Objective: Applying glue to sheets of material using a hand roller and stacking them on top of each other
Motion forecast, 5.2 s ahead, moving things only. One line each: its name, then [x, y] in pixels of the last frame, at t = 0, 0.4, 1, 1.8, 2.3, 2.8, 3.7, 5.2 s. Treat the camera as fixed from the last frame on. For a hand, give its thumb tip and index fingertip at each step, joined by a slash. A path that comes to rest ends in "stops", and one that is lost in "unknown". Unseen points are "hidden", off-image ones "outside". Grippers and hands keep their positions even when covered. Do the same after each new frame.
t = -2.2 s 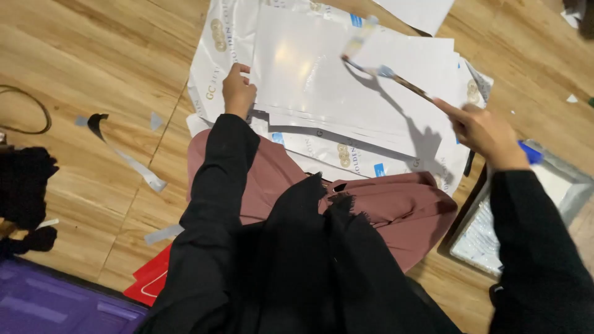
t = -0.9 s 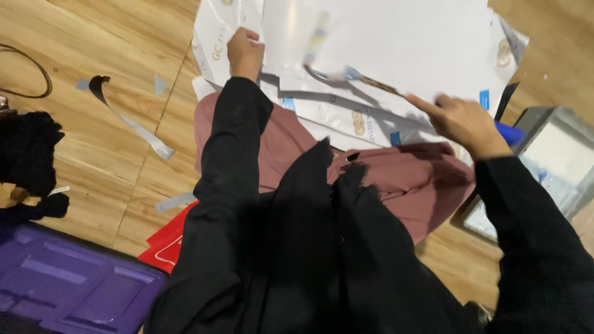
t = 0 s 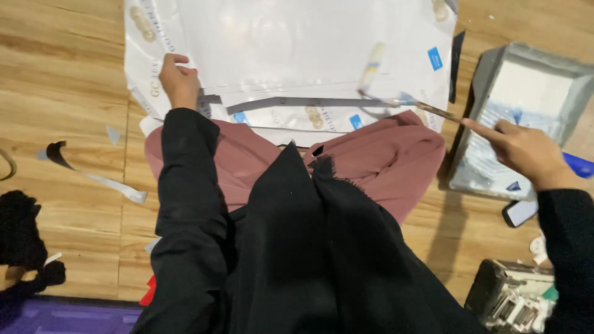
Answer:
glue roller with blue handle: [450, 117] [444, 124] [301, 81] [290, 52] [520, 165] [501, 190] [254, 34] [339, 72]
stack of glossy white sheets: [297, 42] [300, 42] [298, 41] [286, 35] [280, 36] [290, 39] [278, 27] [278, 29]
left hand: [175, 75]/[186, 62] [175, 72]/[183, 60] [187, 81]/[188, 70] [183, 80]/[177, 65] [175, 78]/[176, 69] [190, 86]/[188, 77] [190, 88]/[189, 81] [191, 93]/[191, 82]
right hand: [500, 142]/[466, 121] [480, 152]/[453, 126] [348, 103]/[317, 85] [339, 77]/[311, 56] [513, 210]/[519, 184] [492, 230]/[501, 203] [304, 51]/[276, 39] [383, 93]/[356, 76]

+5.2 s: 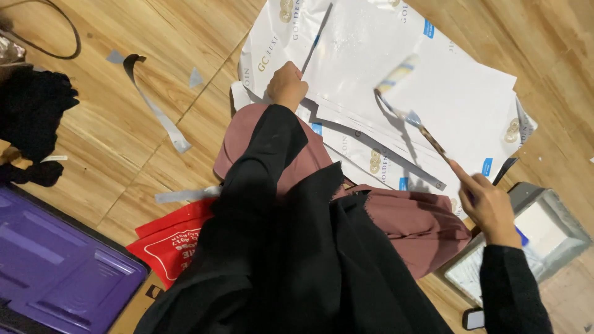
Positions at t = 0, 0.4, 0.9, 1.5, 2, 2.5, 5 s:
glue roller with blue handle: [438, 148] [390, 104] [390, 136] [436, 203] [509, 304] [486, 269] [486, 269]
stack of glossy white sheets: [407, 83] [405, 91] [405, 96] [405, 96] [408, 93] [405, 94] [403, 49]
left hand: [295, 87]/[300, 78] [284, 63]/[289, 71] [259, 47]/[287, 69] [307, 65]/[306, 68] [312, 71]/[309, 59] [308, 83]/[313, 59] [319, 52]/[317, 43]
right hand: [465, 186]/[453, 162] [427, 139]/[406, 115] [425, 171]/[406, 149] [457, 239]/[450, 214] [476, 329]/[494, 320] [493, 261]/[525, 281] outside

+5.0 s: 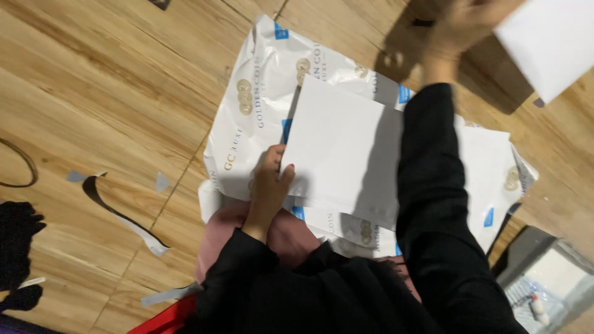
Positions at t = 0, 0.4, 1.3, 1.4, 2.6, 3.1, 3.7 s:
stack of glossy white sheets: [381, 153] [383, 156] [395, 167] [395, 170] [410, 176] [430, 206] [424, 201]
left hand: [289, 165]/[287, 151] [286, 161]/[282, 143] [291, 154]/[294, 135] [297, 157]/[292, 138] [422, 222]/[447, 210] [436, 271]/[442, 250] [450, 235]/[443, 237]
right hand: outside [358, 36]/[377, 4] [510, 316]/[512, 314] [486, 270]/[486, 263] [461, 235]/[469, 230] [504, 259]/[510, 253] [479, 252]/[505, 238]

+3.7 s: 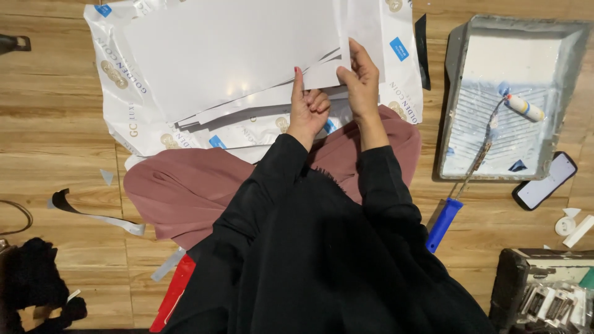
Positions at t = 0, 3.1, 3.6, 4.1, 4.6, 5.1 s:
glue roller with blue handle: [481, 156] [481, 156] [481, 156] [481, 156] [545, 162] [370, 88]
stack of glossy white sheets: [246, 54] [261, 28] [260, 68] [268, 62] [266, 73] [260, 69]
left hand: [297, 70]/[307, 80] [342, 94]/[338, 116] [139, 137]/[171, 120] [178, 117]/[177, 114] [179, 114]/[163, 105] [168, 117]/[155, 104]
right hand: [338, 70]/[346, 40] outside [374, 62]/[370, 53] [462, 184]/[506, 184] [522, 196]/[516, 188] [403, 108]/[377, 93]

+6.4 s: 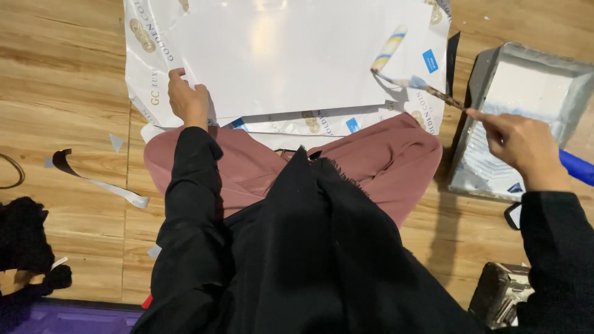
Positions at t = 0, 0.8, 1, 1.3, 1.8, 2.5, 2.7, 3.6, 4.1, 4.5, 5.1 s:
glue roller with blue handle: [457, 104] [377, 64] [312, 51] [420, 79] [314, 45] [476, 106] [476, 98] [499, 150] [479, 171] [485, 39] [485, 39]
grey glue tray: [524, 121] [524, 121] [524, 121] [524, 121] [524, 121] [524, 121] [524, 121] [524, 121] [524, 121] [517, 130] [531, 38]
right hand: [497, 127]/[471, 110] [412, 75]/[384, 64] [347, 56]/[317, 51] [457, 96]/[431, 84] [346, 54]/[315, 48] [519, 135]/[495, 117] [514, 140]/[490, 116] [523, 195]/[517, 169] [475, 203]/[497, 192] [516, 201]/[492, 201] [553, 104]/[513, 117]

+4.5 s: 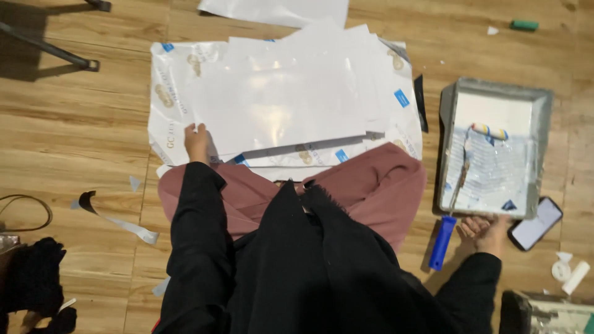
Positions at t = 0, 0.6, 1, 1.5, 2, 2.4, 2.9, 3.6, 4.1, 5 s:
grey glue tray: [495, 148] [482, 71] [470, 47] stops
stack of glossy white sheets: [286, 100] [284, 101] [286, 99] [288, 97] [291, 97] [290, 96] [289, 95] [282, 95] [276, 95] [297, 89]
left hand: [200, 126]/[193, 126] [200, 119]/[195, 121] [205, 116]/[196, 120] [205, 123]/[191, 115] [201, 120]/[203, 130] [202, 113]/[202, 128] [202, 110]/[193, 120] [198, 123]/[190, 119] [194, 125]/[186, 114] [213, 118]/[199, 124]
right hand: [509, 214]/[488, 218] [510, 118]/[485, 136] [439, 82]/[434, 93] [381, 93]/[397, 84] [396, 101]/[395, 109] [392, 101]/[388, 113] [383, 101]/[383, 112] [371, 111]/[375, 107] [357, 120]/[369, 115] [390, 97]/[388, 104]

